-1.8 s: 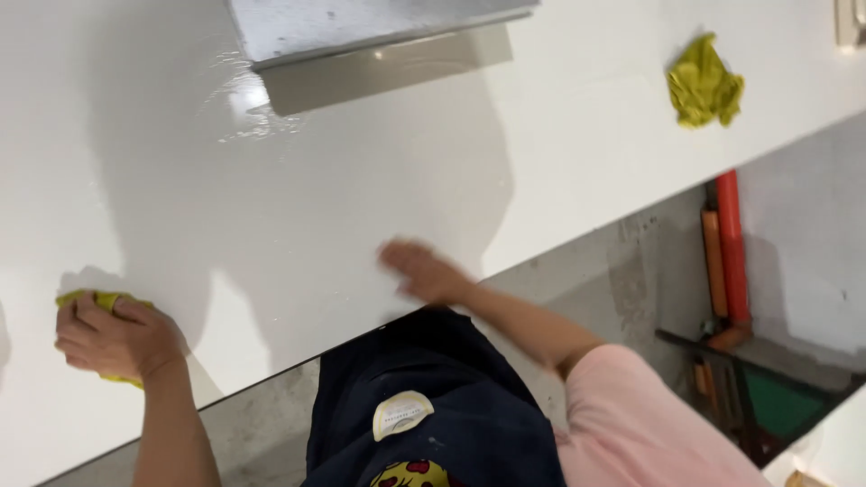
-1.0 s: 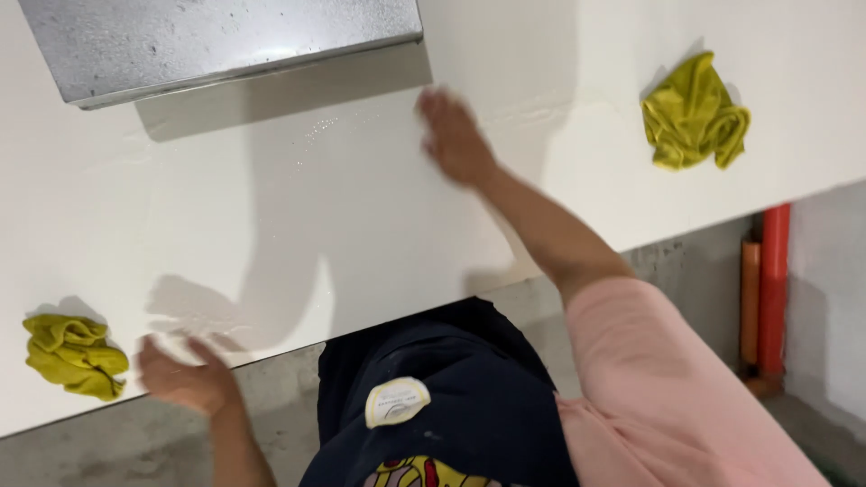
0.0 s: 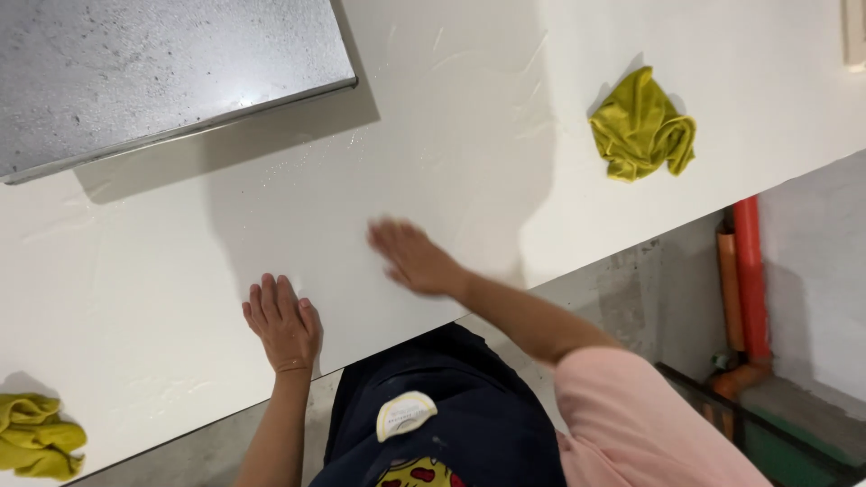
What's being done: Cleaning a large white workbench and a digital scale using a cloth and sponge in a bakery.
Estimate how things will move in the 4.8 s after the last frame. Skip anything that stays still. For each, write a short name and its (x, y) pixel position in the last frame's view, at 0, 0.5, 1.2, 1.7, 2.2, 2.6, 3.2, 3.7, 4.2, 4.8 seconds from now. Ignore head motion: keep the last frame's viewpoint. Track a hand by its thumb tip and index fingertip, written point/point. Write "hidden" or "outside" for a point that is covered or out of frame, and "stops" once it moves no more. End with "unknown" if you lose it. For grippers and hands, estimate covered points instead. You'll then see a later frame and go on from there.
left hand: (302, 300)/(281, 276) (297, 297)/(275, 277) (301, 298)/(280, 276) (303, 297)/(283, 277) (292, 297)/(264, 279) (293, 295)/(262, 276) (195, 340)/(173, 318) (197, 344)/(174, 317) (202, 344)/(185, 322) (257, 328)/(231, 324)
right hand: (387, 269)/(371, 234) (430, 183)/(443, 196) (170, 184)/(177, 187) (531, 114)/(530, 137) (285, 249)/(280, 243) (510, 165)/(511, 187) (463, 219)/(466, 224) (275, 363)/(270, 363) (468, 276)/(485, 279) (283, 294)/(308, 292)

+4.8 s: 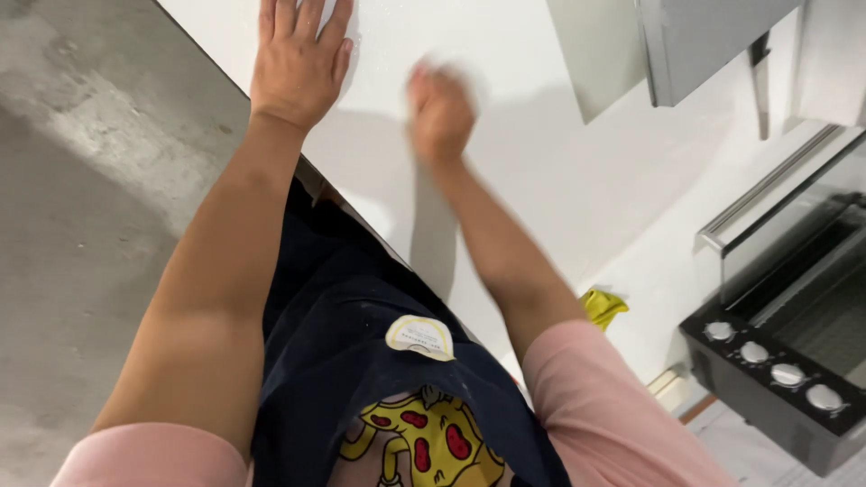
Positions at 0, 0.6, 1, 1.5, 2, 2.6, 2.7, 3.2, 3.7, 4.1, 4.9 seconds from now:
left hand: (345, 48)/(338, 5) (347, 49)/(334, 7) (341, 45)/outside (340, 49)/outside (339, 37)/outside (350, 48)/outside (352, 39)/outside (396, 32)/outside (393, 14)/outside (367, 8)/outside unknown
right hand: (415, 77)/(423, 108) (442, 110)/(444, 132) (542, 14)/(532, 46) outside (411, 88)/(418, 100) (524, 161)/(524, 168) (623, 128)/(611, 147) (600, 209)/(587, 230) (487, 285)/(491, 294) (552, 228)/(545, 243) (530, 306)/(525, 323)

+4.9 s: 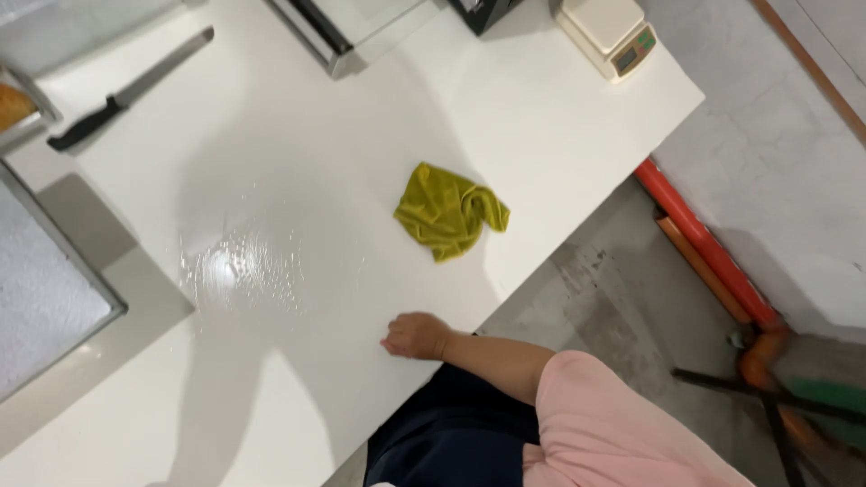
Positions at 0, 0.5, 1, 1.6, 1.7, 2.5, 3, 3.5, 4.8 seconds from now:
yellow-green cloth: (448, 211) (450, 205) (282, 93) (247, 124) (251, 130) (254, 133) (248, 123) (252, 125) (310, 137)
right hand: (384, 340)/(405, 342) (421, 310)/(417, 305) (418, 202)/(425, 204) (466, 254)/(467, 253) (448, 193)/(452, 193) (441, 99)/(448, 107) (542, 94)/(546, 109) (406, 219)/(408, 218) (595, 118)/(599, 91)

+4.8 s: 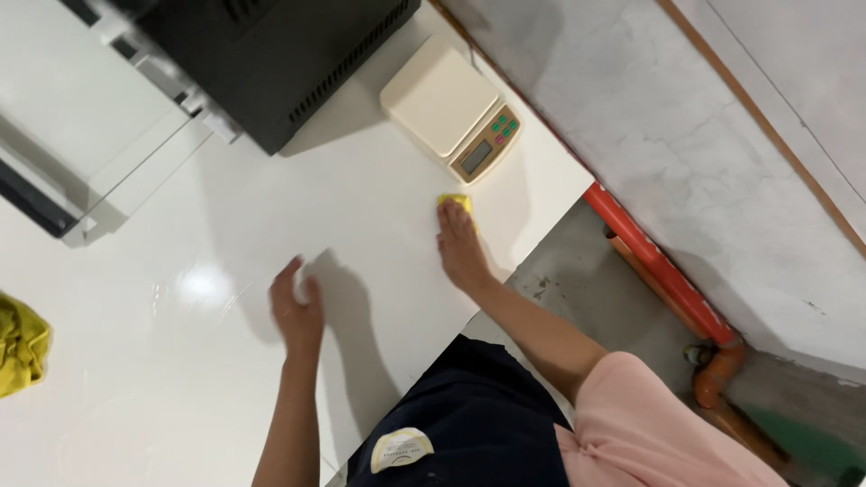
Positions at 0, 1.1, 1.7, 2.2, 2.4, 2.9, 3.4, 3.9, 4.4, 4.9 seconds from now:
yellow sponge: (453, 206) (399, 116) (448, 137) (487, 148) (545, 130) hidden hidden hidden (508, 221) (414, 301)
cream digital scale: (449, 110) (449, 110) (449, 110) (447, 108) (453, 104) (503, 36) (486, 50) (476, 80) (460, 119) (459, 147)
left hand: (308, 278)/(295, 260) (399, 177)/(397, 158) (390, 143)/(384, 133) (432, 121)/(420, 136) (445, 110)/(419, 120) (457, 13)/(444, 40) (444, 36)/(438, 58) (440, 72)/(430, 94) (432, 121)/(416, 132) (422, 165)/(413, 168)
right hand: (438, 232)/(438, 200) (411, 141)/(389, 111) (457, 144)/(441, 132) (510, 164)/(493, 147) (558, 149)/(549, 127) (434, 170)/(415, 145) (422, 204)/(402, 183) (503, 167)/(496, 159) (520, 238)/(517, 223) (425, 333)/(408, 325)

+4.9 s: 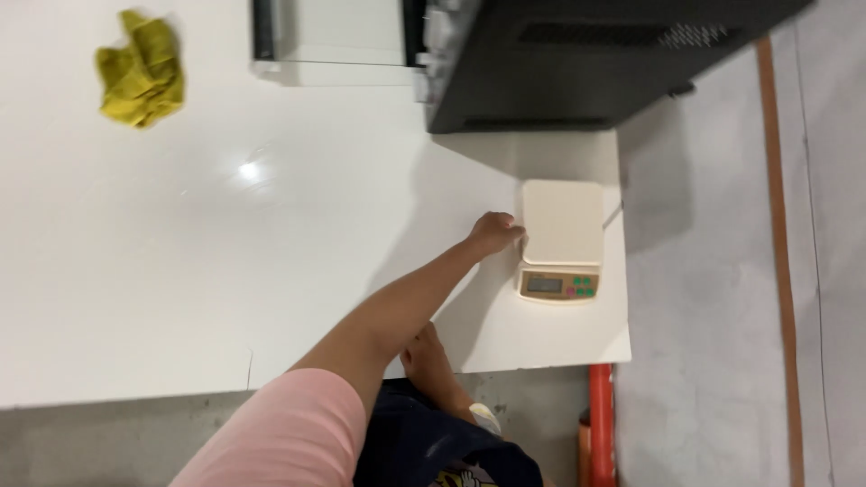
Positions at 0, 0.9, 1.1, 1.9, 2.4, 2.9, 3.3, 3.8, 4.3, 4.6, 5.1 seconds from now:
yellow-green cloth: (141, 74) (141, 74) (135, 60) (338, 309) (560, 252) (544, 235) (514, 237) (568, 339) (593, 319) (620, 234) (496, 165)
yellow sponge: (425, 313) (176, 291) (120, 281) (72, 290) stops
cream digital scale: (560, 239) (549, 230) (549, 230) (549, 230) (549, 230) (549, 230) (549, 230) (565, 232) (601, 226) (636, 195) (584, 225)
left hand: (520, 228)/(510, 224) (158, 301)/(151, 280) (100, 290)/(93, 274) (293, 320)/(308, 299) (527, 212)/(541, 184) (529, 252)/(536, 195) (455, 193)/(464, 175) (525, 212)/(500, 208) (587, 208)/(550, 194) (601, 169)/(560, 178) (558, 194)/(524, 205)
right hand: (412, 344)/(406, 326) (157, 171)/(135, 162) (131, 91)/(122, 64) (357, 301)/(346, 280) (622, 254)/(647, 229) (545, 200)/(588, 192) (489, 241)/(497, 212) (639, 337)/(620, 323) (576, 287)/(621, 282) (566, 203)/(618, 192) (480, 191)/(503, 153)

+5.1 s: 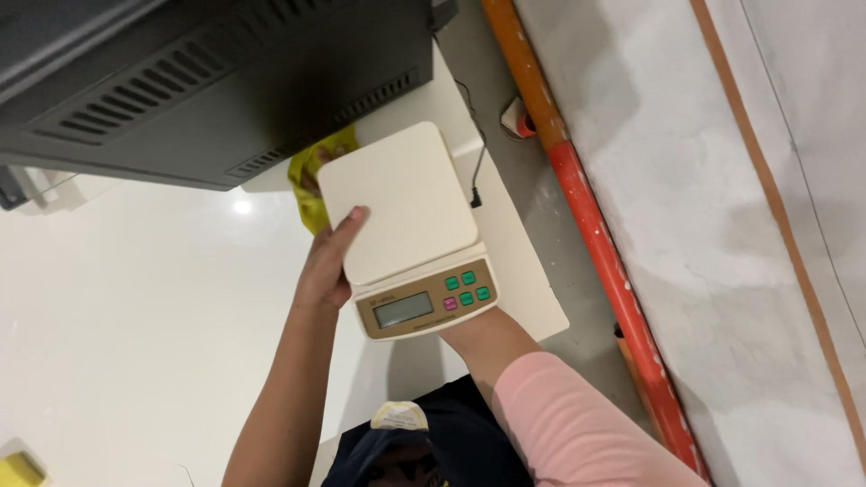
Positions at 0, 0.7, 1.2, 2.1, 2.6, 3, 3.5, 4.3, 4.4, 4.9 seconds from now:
yellow-green cloth: (314, 179) (486, 303) (606, 319) (313, 370) (335, 373) (176, 321) (11, 365) outside outside outside
yellow sponge: (18, 472) (18, 472) (18, 472) (18, 472) (18, 472) (8, 460) outside outside outside outside
cream digital scale: (407, 227) (417, 197) (424, 210) stops
left hand: (356, 208)/(359, 214) (378, 191)/(383, 193) (401, 199)/(387, 195) (245, 386)/(234, 363) outside/(91, 486) (33, 459)/outside outside outside outside outside
right hand: (300, 224)/(293, 175) (434, 332)/(428, 297) (625, 283)/(613, 284) (344, 386)/(322, 359) (295, 358)/(303, 322) (114, 299)/(120, 253) (8, 396)/outside outside outside outside

